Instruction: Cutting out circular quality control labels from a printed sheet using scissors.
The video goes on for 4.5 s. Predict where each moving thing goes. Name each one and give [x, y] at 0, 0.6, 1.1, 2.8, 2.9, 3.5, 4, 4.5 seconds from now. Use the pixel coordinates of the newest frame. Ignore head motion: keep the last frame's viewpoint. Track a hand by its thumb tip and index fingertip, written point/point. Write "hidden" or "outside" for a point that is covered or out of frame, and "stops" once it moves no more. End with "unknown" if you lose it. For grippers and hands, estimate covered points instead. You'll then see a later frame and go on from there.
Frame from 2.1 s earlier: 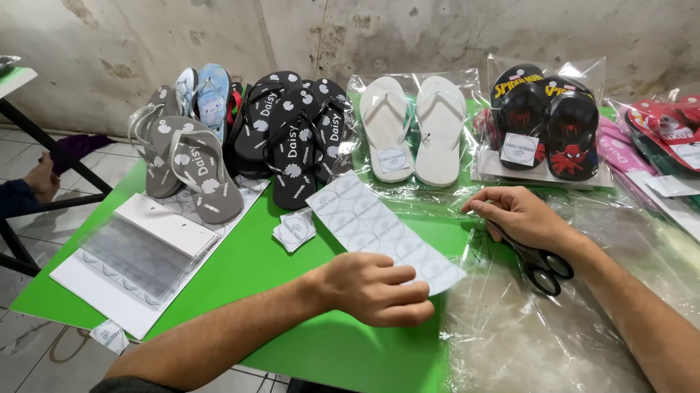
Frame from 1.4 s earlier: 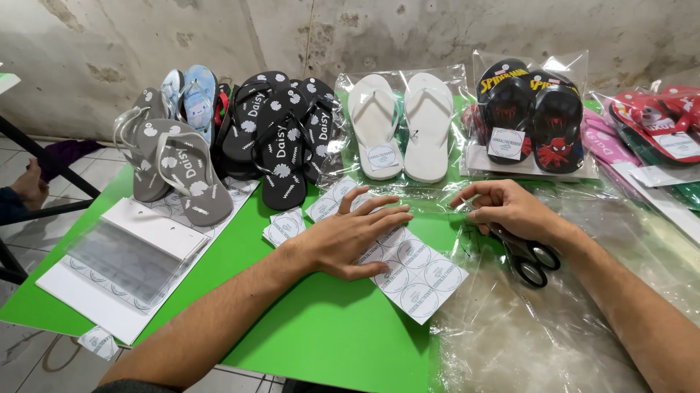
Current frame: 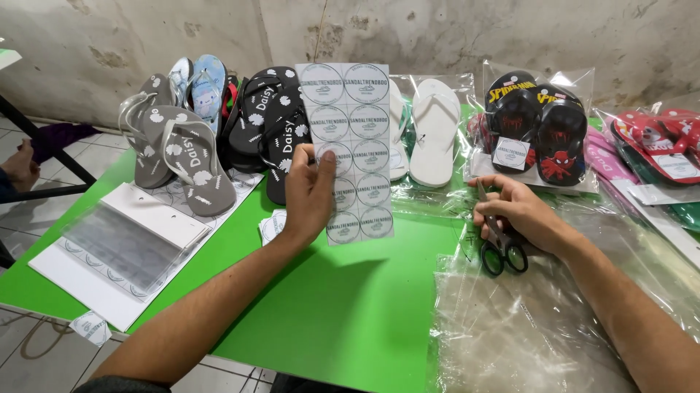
printed sheet of circular labels: [347, 151] [379, 201] [385, 186] [385, 185] [385, 185] [383, 186] [382, 184] [378, 176]
black-handled scissors: [494, 231] [488, 209] [479, 216] hidden hidden [567, 211] [551, 213] [493, 281]
left hand: [328, 158]/[328, 164] [358, 195]/[347, 170] [366, 192]/[381, 176] [376, 218]/[376, 178] [376, 216]/[377, 179] [375, 216]/[379, 182] [378, 219]/[376, 175] [382, 206]/[356, 156]
right hand: [478, 206]/[472, 186] [491, 181]/[486, 164] [473, 233]/[462, 186] unknown

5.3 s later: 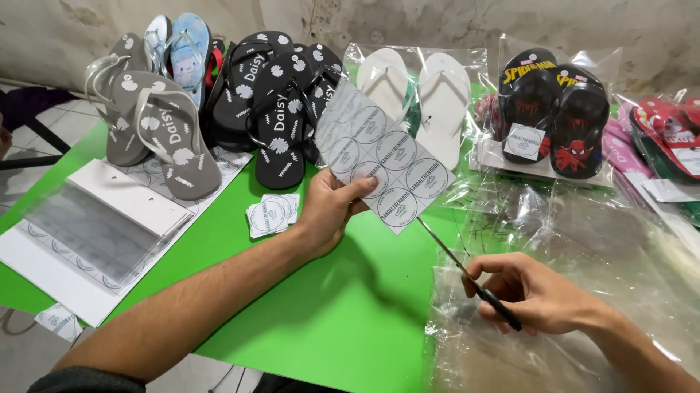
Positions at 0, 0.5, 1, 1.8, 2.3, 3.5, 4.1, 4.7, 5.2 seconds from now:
printed sheet of circular labels: [378, 153] [389, 171] [385, 175] [386, 172] [381, 175] [381, 174] [369, 156] [372, 162] [370, 174]
left hand: [376, 180]/[362, 171] [380, 190]/[366, 187] [381, 192]/[365, 185] [385, 193]/[376, 181] [384, 194]/[372, 182] [382, 192]/[367, 181] [383, 193]/[380, 178] [382, 191]/[375, 178] [396, 208]/[396, 200]
right hand: [473, 310]/[471, 304] [500, 307]/[484, 309] [485, 302]/[466, 300] stops

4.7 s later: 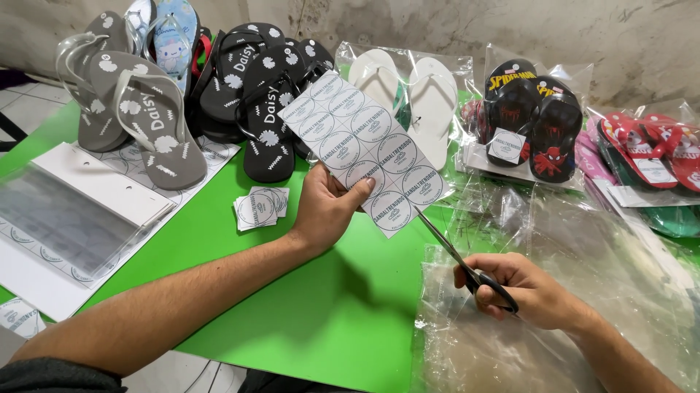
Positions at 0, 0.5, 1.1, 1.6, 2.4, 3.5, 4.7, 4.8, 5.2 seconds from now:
printed sheet of circular labels: [362, 151] [361, 162] [362, 166] [370, 175] [371, 166] [376, 176] [375, 178] stops
left hand: [373, 180]/[365, 167] [387, 197]/[386, 189] [391, 201]/[391, 194] [394, 205]/[396, 197] [396, 203]/[385, 210] [400, 210]/[396, 212] [398, 208]/[394, 207] [398, 207]/[383, 217] [401, 211]/[370, 229]

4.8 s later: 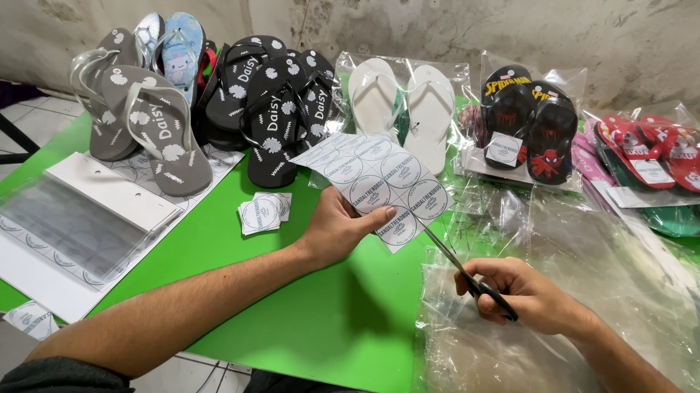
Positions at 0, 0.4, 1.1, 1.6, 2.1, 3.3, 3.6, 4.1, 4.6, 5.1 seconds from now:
left hand: [396, 211]/[382, 220] [399, 214]/[369, 231] [398, 214]/[366, 230] [398, 215]/[357, 232] [399, 216]/[349, 230] [400, 217]/[364, 236] [400, 218]/[396, 225] [401, 219]/[396, 229] [404, 223]/[388, 239] [403, 220]/[387, 238]

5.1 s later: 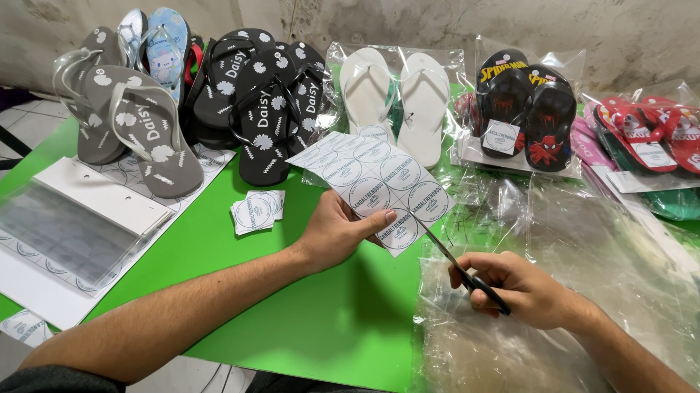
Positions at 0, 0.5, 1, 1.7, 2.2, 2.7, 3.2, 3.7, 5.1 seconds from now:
left hand: [397, 216]/[381, 235] [398, 223]/[395, 228] [400, 227]/[399, 231] [403, 228]/[389, 241] [401, 224]/[397, 232] [400, 223]/[401, 219] [396, 216]/[358, 231] [397, 218]/[372, 235] [395, 212]/[350, 229]
right hand: [465, 291]/[458, 293] [457, 310]/[469, 301] [462, 321]/[473, 304] [459, 307]/[468, 304] [457, 308]/[466, 303] [459, 307]/[468, 303] [457, 309]/[469, 303] [463, 312]/[469, 304] [458, 309]/[469, 304]

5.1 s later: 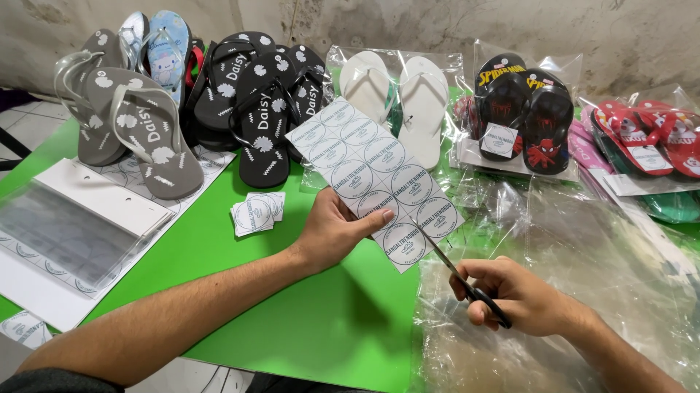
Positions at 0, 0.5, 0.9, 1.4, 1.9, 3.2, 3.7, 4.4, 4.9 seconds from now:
left hand: [394, 214]/[350, 231] [395, 218]/[378, 230] [395, 217]/[392, 217] [395, 216]/[355, 230] [397, 219]/[346, 234] [394, 214]/[335, 230] [396, 219]/[336, 234] [396, 218]/[341, 230] [392, 212]/[336, 229]

